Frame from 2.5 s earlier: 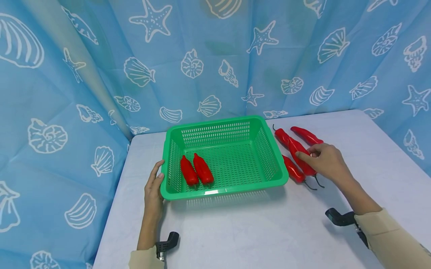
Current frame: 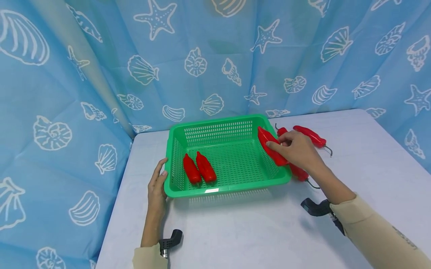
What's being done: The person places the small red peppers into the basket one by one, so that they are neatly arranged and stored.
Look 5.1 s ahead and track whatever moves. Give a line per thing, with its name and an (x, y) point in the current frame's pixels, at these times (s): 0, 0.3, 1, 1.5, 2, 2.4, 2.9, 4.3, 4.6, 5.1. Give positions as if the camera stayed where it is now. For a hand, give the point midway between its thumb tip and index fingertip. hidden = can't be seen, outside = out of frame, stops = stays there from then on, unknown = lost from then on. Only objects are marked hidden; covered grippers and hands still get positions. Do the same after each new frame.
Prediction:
red pepper: (272, 146) (266, 146) (255, 150) (249, 151) (242, 152) (237, 152) (234, 154) (223, 157) (222, 158) (221, 162)
right hand: (274, 145) (269, 145) (258, 148) (251, 149) (244, 150) (240, 151) (236, 152) (230, 155) (229, 156) (228, 159)

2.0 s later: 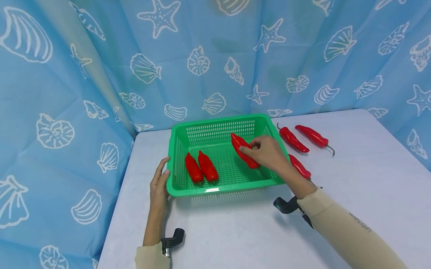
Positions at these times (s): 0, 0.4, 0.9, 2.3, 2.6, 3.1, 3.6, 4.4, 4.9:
red pepper: (244, 151) (240, 151) (236, 153) (226, 156) (224, 157) (223, 161) (221, 164) stops
right hand: (247, 149) (242, 150) (239, 152) (233, 154) (231, 155) (230, 158) (230, 161) (233, 155) (246, 154)

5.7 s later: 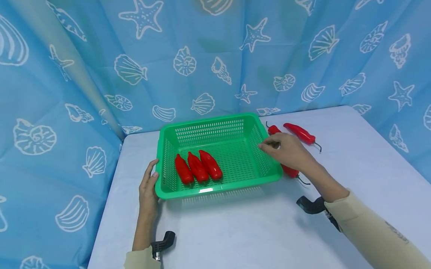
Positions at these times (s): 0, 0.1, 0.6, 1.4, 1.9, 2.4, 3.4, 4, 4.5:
red pepper: (290, 171) (290, 171) (290, 171) (290, 171) (290, 171) (290, 171) (288, 170) (288, 166) (291, 161)
right hand: (264, 146) (268, 146) (278, 145) (287, 153) (287, 159) (286, 162) (285, 165) (288, 162) (290, 158)

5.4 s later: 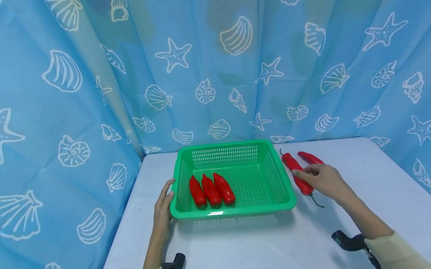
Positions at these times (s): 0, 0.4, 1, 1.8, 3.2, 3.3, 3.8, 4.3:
red pepper: (300, 178) (290, 174) (280, 172) (271, 173) (259, 174) (259, 175) (256, 174) (251, 175)
right hand: (299, 174) (290, 171) (280, 169) (273, 171) (261, 171) (261, 171) (258, 171) (253, 173)

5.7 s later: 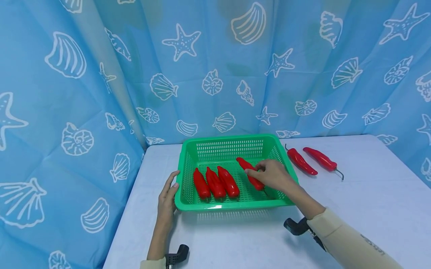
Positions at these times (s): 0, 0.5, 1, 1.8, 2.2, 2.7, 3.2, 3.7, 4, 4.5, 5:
red pepper: (251, 173) (250, 175) (249, 175) (245, 177) (244, 178) (244, 179) stops
right hand: (253, 171) (251, 172) (250, 173) (247, 176) (247, 177) (248, 178) (247, 178) (250, 174) (255, 172) (270, 161) (290, 156)

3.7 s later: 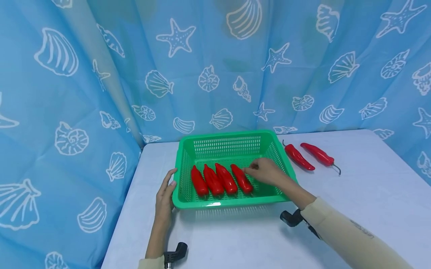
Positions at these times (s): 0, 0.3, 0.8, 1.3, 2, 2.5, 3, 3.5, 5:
red pepper: (298, 158) (298, 158) (298, 158) (298, 158) (298, 151) (303, 155) (302, 156) (302, 153) (294, 148)
right hand: (248, 171) (252, 169) (268, 158) (288, 152) (297, 157) (303, 158) (303, 161) (301, 162) (292, 158)

